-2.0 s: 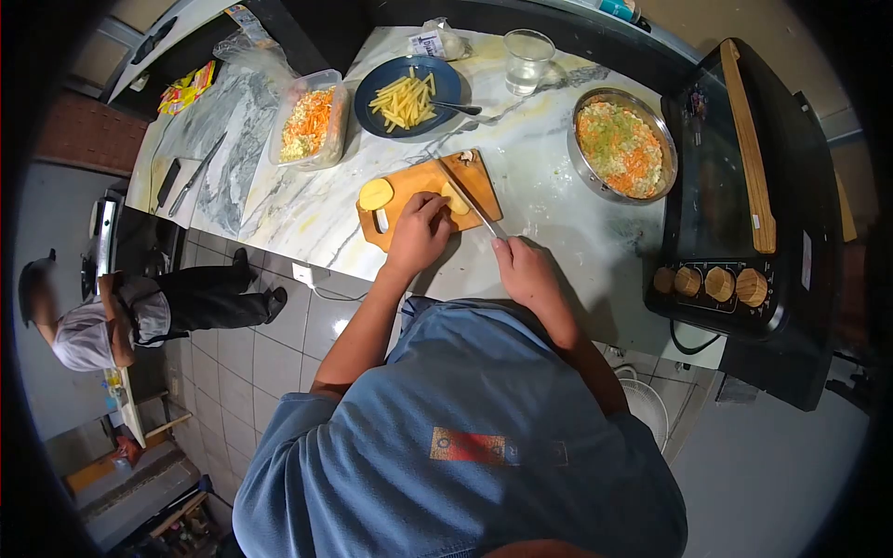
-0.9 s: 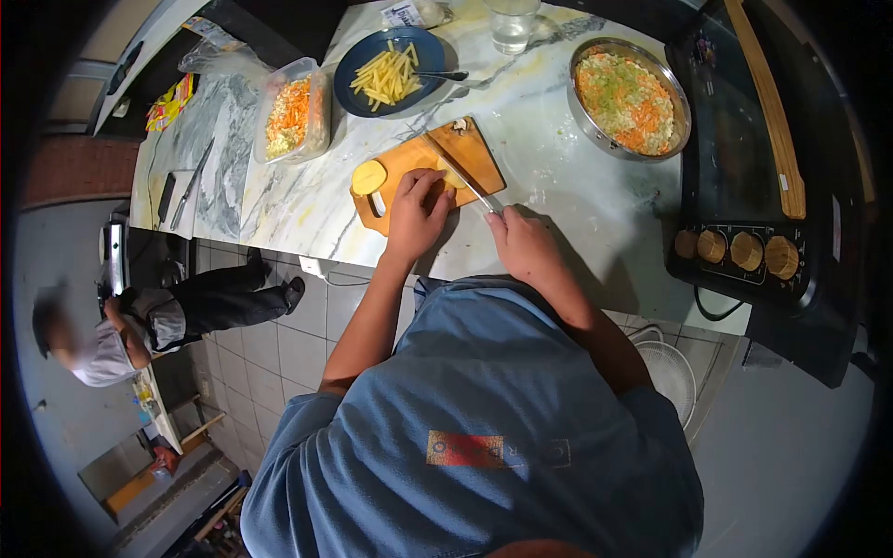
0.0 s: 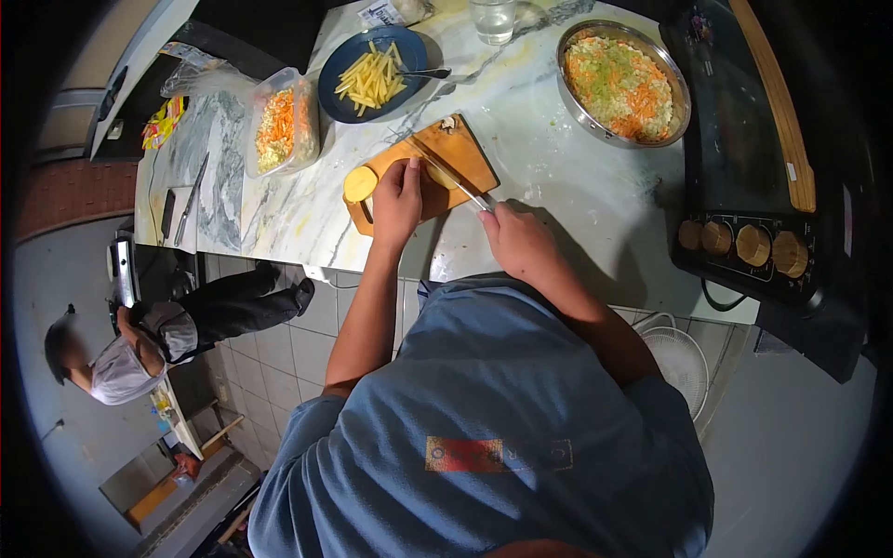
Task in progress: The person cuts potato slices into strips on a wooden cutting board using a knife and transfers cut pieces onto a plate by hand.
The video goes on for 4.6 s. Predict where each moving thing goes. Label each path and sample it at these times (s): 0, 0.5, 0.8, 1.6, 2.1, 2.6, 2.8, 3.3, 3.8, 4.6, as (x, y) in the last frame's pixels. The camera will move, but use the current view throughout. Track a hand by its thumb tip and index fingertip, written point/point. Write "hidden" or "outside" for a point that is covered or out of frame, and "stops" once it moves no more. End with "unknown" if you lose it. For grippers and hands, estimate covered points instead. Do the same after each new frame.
left hand: (415, 157)/(420, 164) (426, 154)/(423, 170) (427, 156)/(423, 172) (427, 152)/(423, 173) (428, 152)/(424, 174) (431, 174)/(420, 171) (430, 173)/(421, 168) (431, 166)/(429, 143) (429, 177)/(421, 181) (429, 179)/(420, 182)

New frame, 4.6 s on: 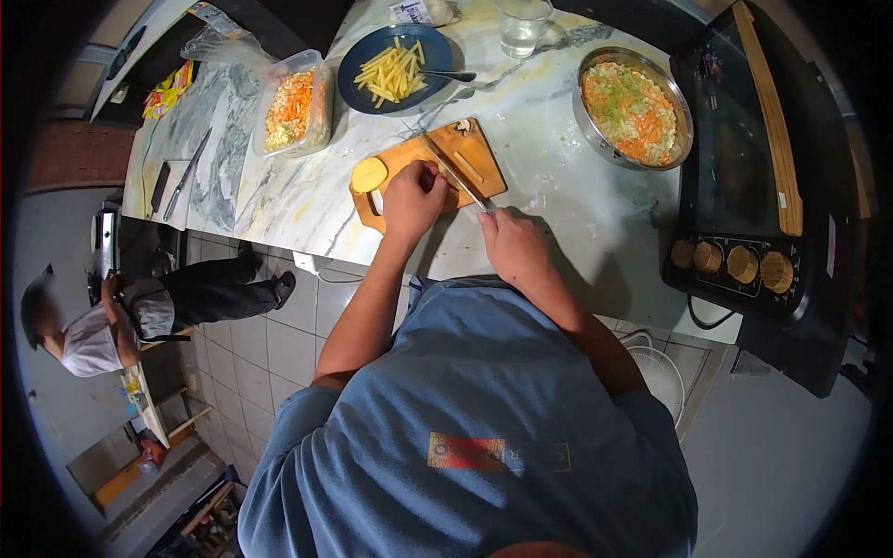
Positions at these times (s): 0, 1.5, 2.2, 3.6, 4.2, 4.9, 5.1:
left hand: (442, 177)/(432, 179) (436, 150)/(429, 169) (438, 148)/(433, 166) (445, 175)/(451, 160) (439, 177)/(433, 181) stops

